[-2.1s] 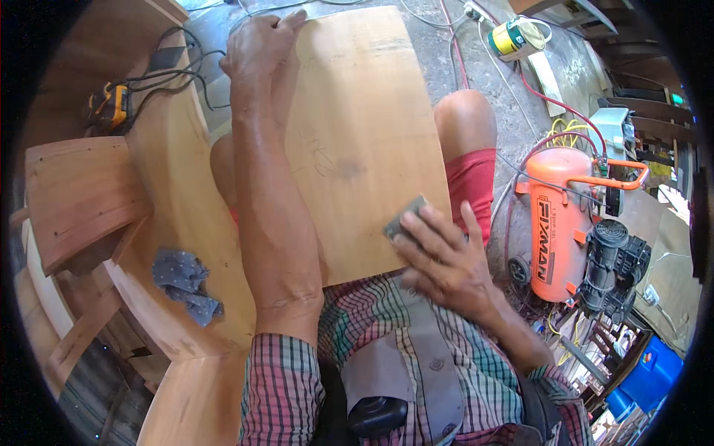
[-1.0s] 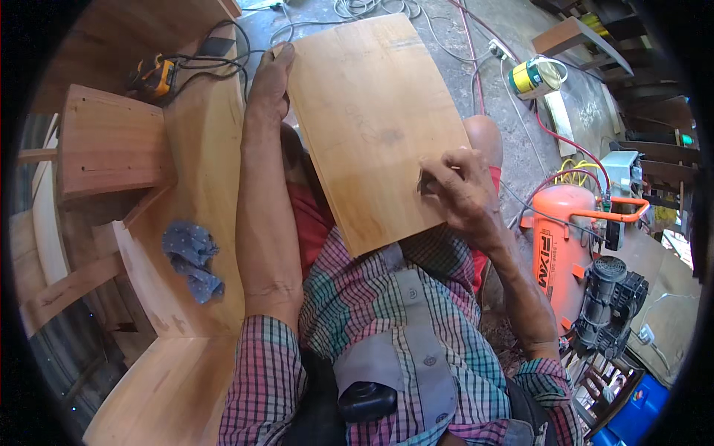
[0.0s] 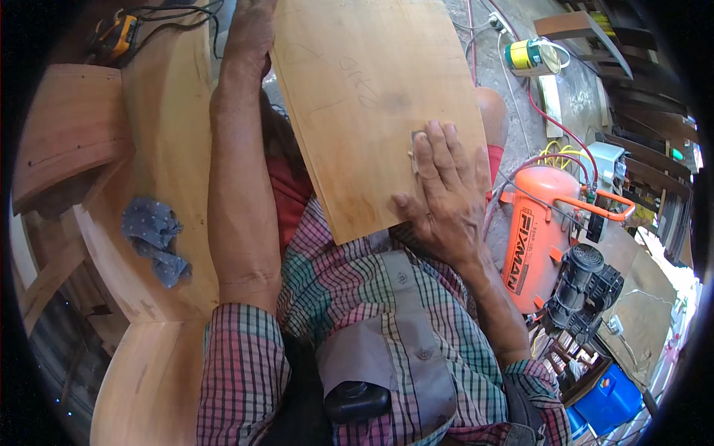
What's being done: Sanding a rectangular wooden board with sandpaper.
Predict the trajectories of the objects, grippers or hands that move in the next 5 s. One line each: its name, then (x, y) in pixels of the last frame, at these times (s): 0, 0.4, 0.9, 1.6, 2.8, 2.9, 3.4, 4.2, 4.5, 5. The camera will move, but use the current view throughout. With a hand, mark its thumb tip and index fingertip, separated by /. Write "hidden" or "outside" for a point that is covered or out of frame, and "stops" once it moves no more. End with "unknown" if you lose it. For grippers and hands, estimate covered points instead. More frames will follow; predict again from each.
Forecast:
rectangular wooden board: (379, 100) (369, 99) (375, 78) (366, 68) (366, 67) (372, 68) (364, 61) (371, 70) (356, 66) (370, 72)
small piece of sandpaper: (430, 151) (414, 169) (393, 192) (376, 180) (327, 160) (321, 150) (296, 112) hidden hidden hidden
left hand: outside outside outside outside (205, 20)/outside (209, 23)/outside (207, 33)/outside (209, 30)/outside (193, 37)/outside (209, 21)/outside
right hand: (398, 192)/(416, 139) (373, 149)/(369, 93) (370, 246)/(371, 183) (353, 244)/(354, 180) (303, 216)/(302, 143) (289, 142)/(284, 78) (279, 184)/(283, 105) (265, 40)/outside (284, 177)/(286, 99) (259, 34)/outside

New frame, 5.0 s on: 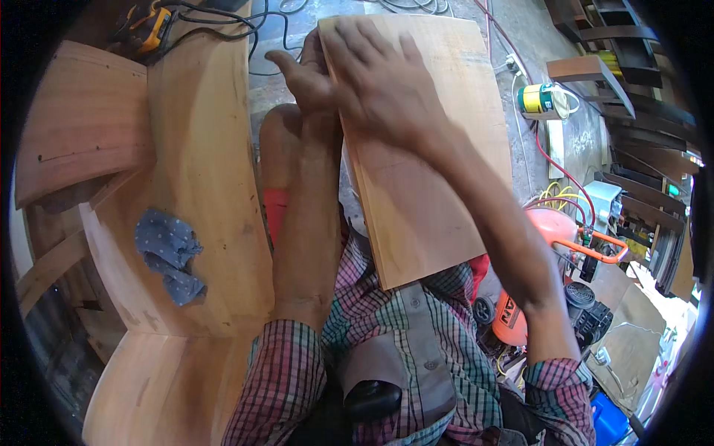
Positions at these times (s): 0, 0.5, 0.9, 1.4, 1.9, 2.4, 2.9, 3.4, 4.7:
rectangular wooden board: (421, 143) (427, 154) (428, 147) (426, 146) (422, 149) (427, 163) (424, 148) hidden (427, 154)
small piece of sandpaper: hidden hidden (405, 291) hidden hidden hidden hidden (423, 274) (493, 258)
left hand: (260, 52)/(330, 19) (311, 32)/(357, 37) (324, 41)/(354, 37) (331, 41)/(352, 41) (324, 51)/(338, 51) (340, 55)/(346, 55) (316, 42)/(316, 42) unknown
right hand: (327, 89)/(331, 39) (349, 162)/(345, 105) (388, 345)/(387, 296) (389, 331)/(393, 284) (354, 255)/(360, 198) (355, 184)/(374, 136) (373, 174)/(366, 127) (405, 324)/(413, 277) (465, 290)/(482, 246)

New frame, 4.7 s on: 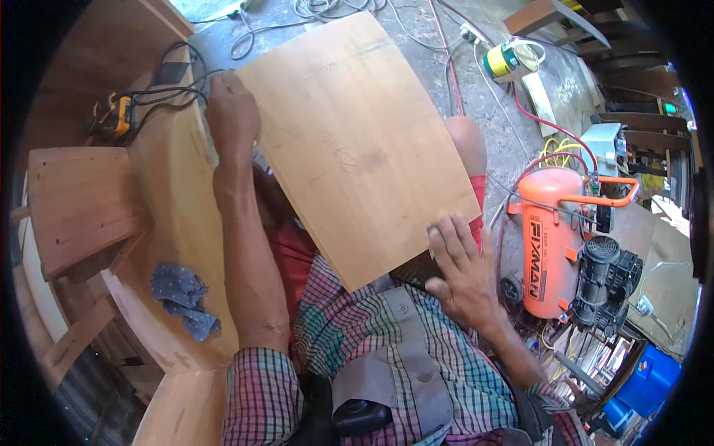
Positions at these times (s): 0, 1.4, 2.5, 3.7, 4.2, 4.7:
small piece of sandpaper: (444, 234) (466, 218) hidden hidden hidden hidden
left hand: (229, 70)/(230, 78) (246, 65)/(248, 75) (238, 66)/(243, 74) (239, 74)/(239, 78) (238, 72)/(238, 78) (239, 64)/(244, 71)
right hand: (420, 274)/(428, 225) (445, 258)/(455, 204) (365, 97)/(368, 50) (379, 268)/(383, 212) (346, 208)/(344, 153) (297, 75)/(306, 42)

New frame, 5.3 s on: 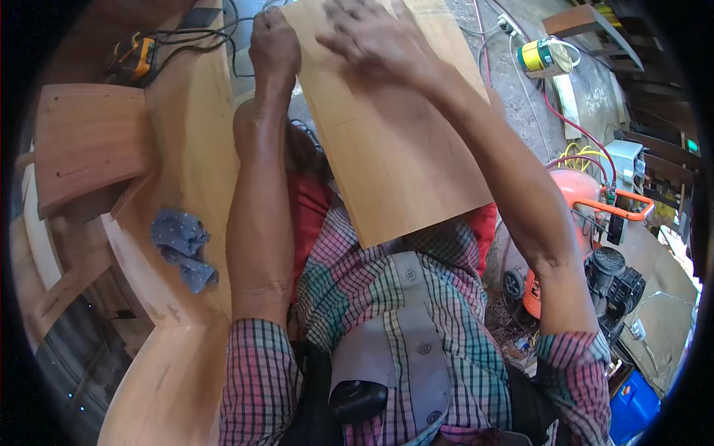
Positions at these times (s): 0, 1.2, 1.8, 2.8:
small piece of sandpaper: hidden (426, 192) (443, 198) hidden
left hand: (267, 13)/(279, 19) (266, 12)/(271, 23) (267, 11)/(274, 23) outside/(265, 5)
right hand: (335, 67)/(336, 23) (402, 238)/(411, 175) (419, 239)/(426, 180) (383, 96)/(383, 44)

